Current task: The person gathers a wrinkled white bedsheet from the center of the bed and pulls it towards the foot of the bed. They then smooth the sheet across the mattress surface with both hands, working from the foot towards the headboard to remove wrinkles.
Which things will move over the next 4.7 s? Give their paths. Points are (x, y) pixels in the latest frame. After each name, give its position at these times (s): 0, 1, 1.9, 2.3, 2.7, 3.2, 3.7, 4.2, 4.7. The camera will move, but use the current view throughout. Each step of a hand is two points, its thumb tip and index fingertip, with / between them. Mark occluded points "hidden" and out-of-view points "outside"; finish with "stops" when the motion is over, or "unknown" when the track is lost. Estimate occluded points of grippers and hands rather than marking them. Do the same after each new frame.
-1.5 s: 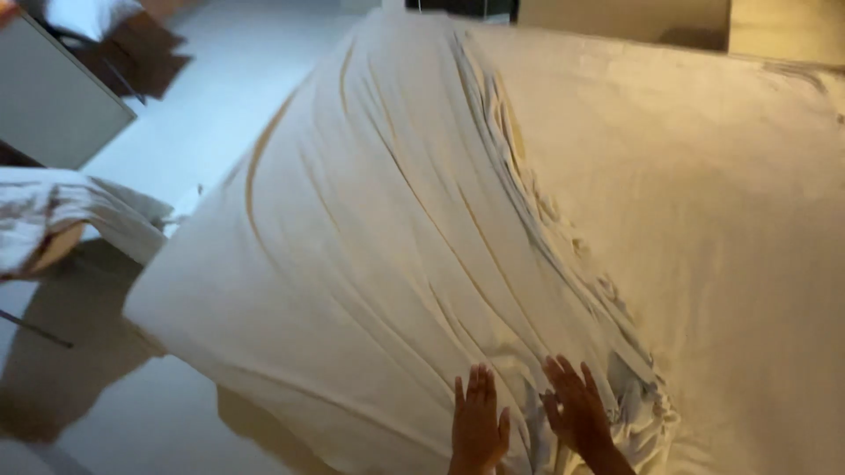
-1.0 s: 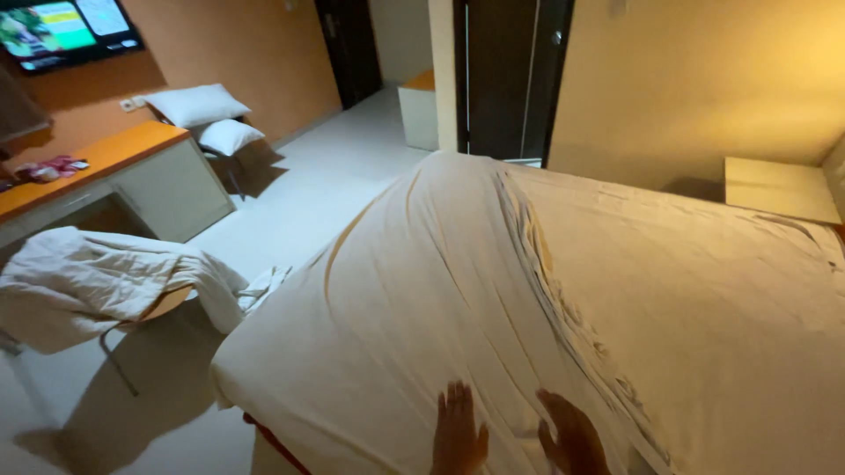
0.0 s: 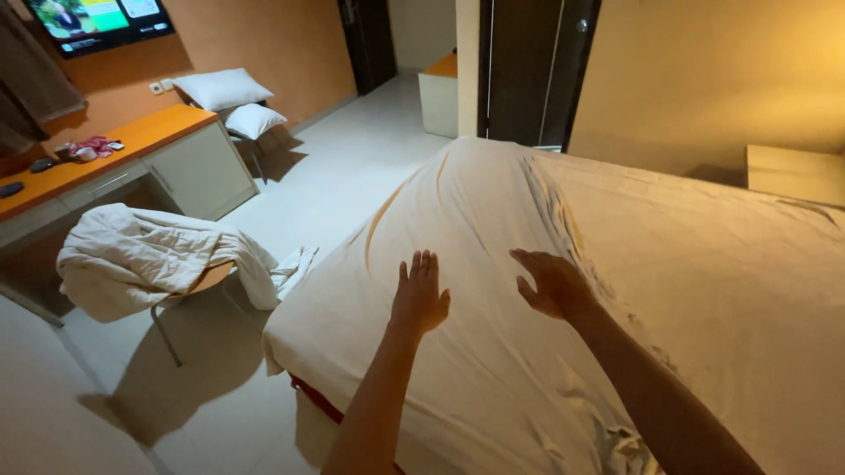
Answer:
left hand: (448, 293)/(431, 255) (411, 280)/(401, 244) (369, 258)/(368, 225) (365, 257)/(366, 224) (355, 245)/(356, 213) (328, 226)/(336, 203) (324, 223)/(332, 208) (338, 232)/(347, 213) (382, 257)/(398, 229)
right hand: (520, 281)/(515, 252) (473, 274)/(474, 236) (424, 268)/(428, 232) (420, 265)/(424, 231) (406, 257)/(413, 226) (385, 246)/(390, 222) (382, 247)/(386, 235) (379, 249)/(383, 234) (409, 297)/(419, 279)

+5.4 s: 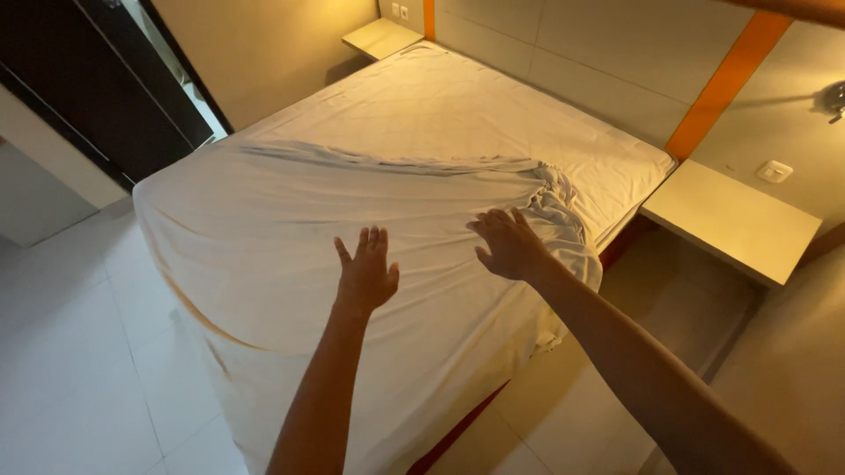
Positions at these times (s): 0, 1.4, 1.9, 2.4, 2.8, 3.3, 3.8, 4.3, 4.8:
left hand: (393, 265)/(380, 230) (285, 294)/(282, 254) (288, 322)/(285, 277) (249, 330)/(248, 283) (179, 307)/(182, 263) (124, 303)/(125, 259) (121, 298)/(118, 250) (127, 261)/(137, 219) (118, 246)/(132, 207)
right hand: (477, 251)/(471, 224) (379, 302)/(387, 265) (380, 321)/(383, 280) (363, 345)/(364, 301) (278, 325)/(282, 284) (219, 322)/(220, 280) (227, 318)/(228, 275) (205, 313)/(213, 272) (161, 330)/(184, 291)

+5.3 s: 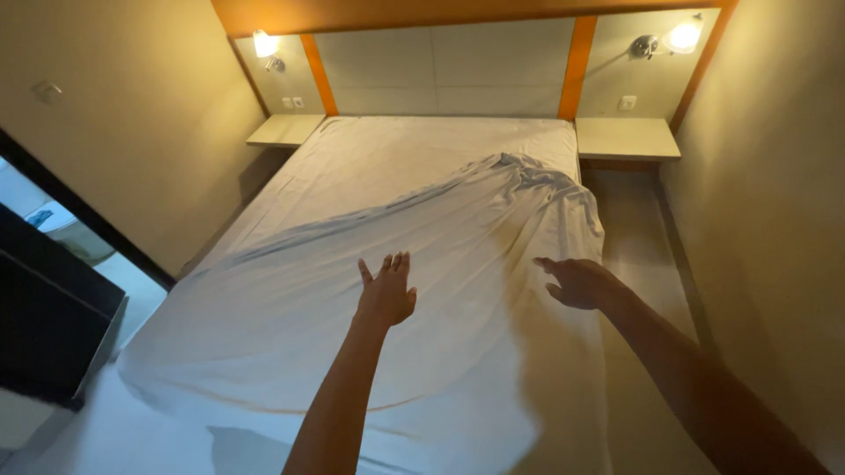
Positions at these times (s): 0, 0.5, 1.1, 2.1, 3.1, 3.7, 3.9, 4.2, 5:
left hand: (412, 290)/(404, 253) (395, 291)/(391, 253) (320, 293)/(321, 257) (292, 287)/(296, 276) (230, 283)/(239, 256) (226, 272)/(238, 263) (228, 275)/(239, 267) (229, 270)/(239, 265) (175, 254)/(187, 249)
right hand: (549, 287)/(535, 256) (519, 294)/(508, 261) (438, 313)/(432, 277) (352, 283)/(354, 245) (269, 289)/(269, 256) (273, 299)/(269, 276) (271, 298)/(269, 276) (259, 292)/(260, 276) (190, 263)/(197, 249)

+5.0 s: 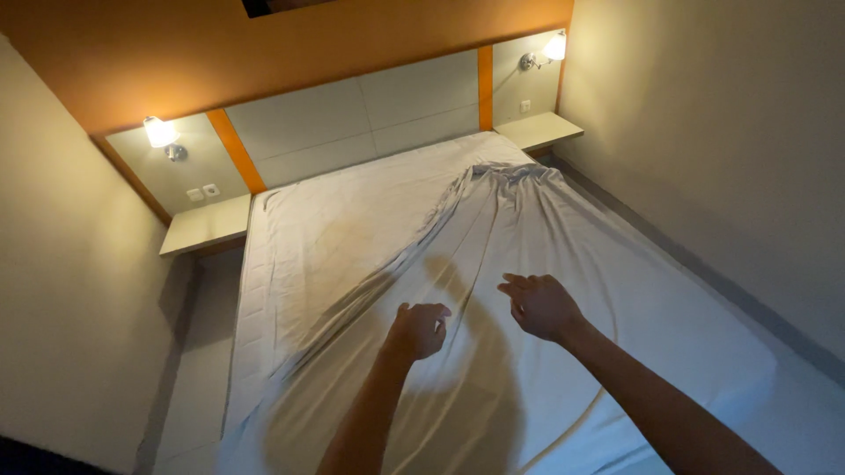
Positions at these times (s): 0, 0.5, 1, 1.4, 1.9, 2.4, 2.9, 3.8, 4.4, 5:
left hand: (440, 326)/(446, 315) (436, 333)/(440, 320) (427, 339)/(432, 329) (378, 338)/(385, 330) (281, 363)/(295, 351) (286, 355)/(298, 346) (274, 360)/(284, 353) (148, 378)/(164, 369) (147, 377)/(164, 367) (154, 364)/(171, 355)
right hand: (516, 304)/(504, 291) (514, 304)/(500, 287) (510, 304)/(494, 288) (462, 310)/(446, 288) (359, 341)/(343, 314) (361, 340)/(346, 317) (348, 333)/(334, 312) (225, 362)/(219, 336) (220, 352)/(215, 326) (230, 337)/(221, 315)

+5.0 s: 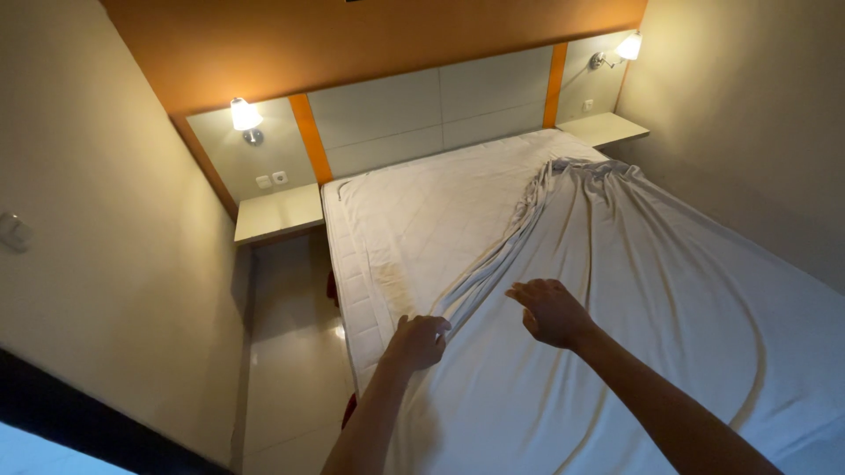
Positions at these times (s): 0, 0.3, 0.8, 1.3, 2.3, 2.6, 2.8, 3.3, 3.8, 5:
left hand: (440, 339)/(446, 330) (425, 331)/(433, 323) (407, 323)/(417, 317) (403, 323)/(414, 318) (389, 299)/(398, 298) (381, 293)/(393, 291) (381, 294)/(393, 294) (386, 298)/(396, 300) (389, 296)/(400, 296) (390, 249)/(402, 241)
right hand: (527, 313)/(510, 291) (515, 310)/(501, 287) (487, 322)/(474, 298) (485, 327)/(474, 304) (459, 320)/(453, 291) (440, 320)/(437, 293) (434, 323)/(432, 295) (444, 326)/(440, 297) (451, 318)/(450, 287) (420, 284)/(426, 261)

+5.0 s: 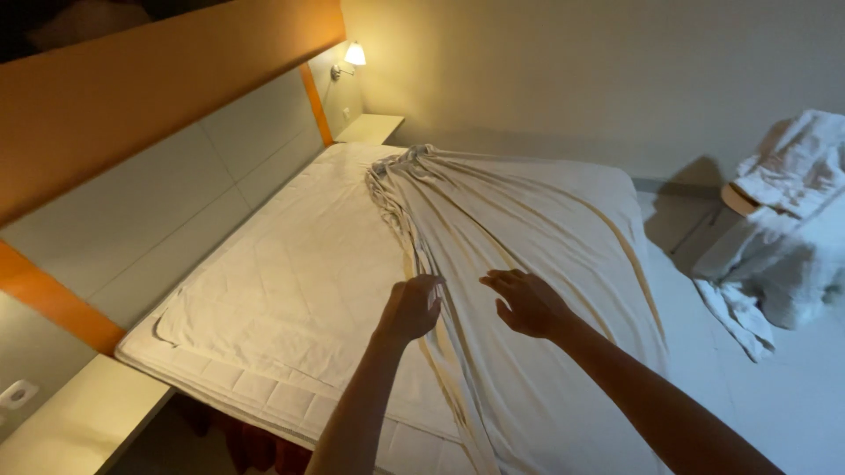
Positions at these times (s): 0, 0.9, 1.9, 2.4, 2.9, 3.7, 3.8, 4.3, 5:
left hand: (437, 297)/(443, 281) (460, 294)/(470, 269) (459, 295)/(469, 277) (465, 297)/(474, 281) (424, 280)/(434, 265) (359, 269)/(368, 256) (364, 272)/(374, 260) (399, 286)/(411, 273) (384, 242)/(395, 232)
right hand: (501, 303)/(485, 280) (522, 293)/(511, 266) (518, 304)/(508, 278) (536, 304)/(524, 279) (487, 288)/(479, 264) (399, 278)/(392, 257) (411, 281)/(405, 259) (452, 299)/(448, 273) (425, 255)/(426, 232)

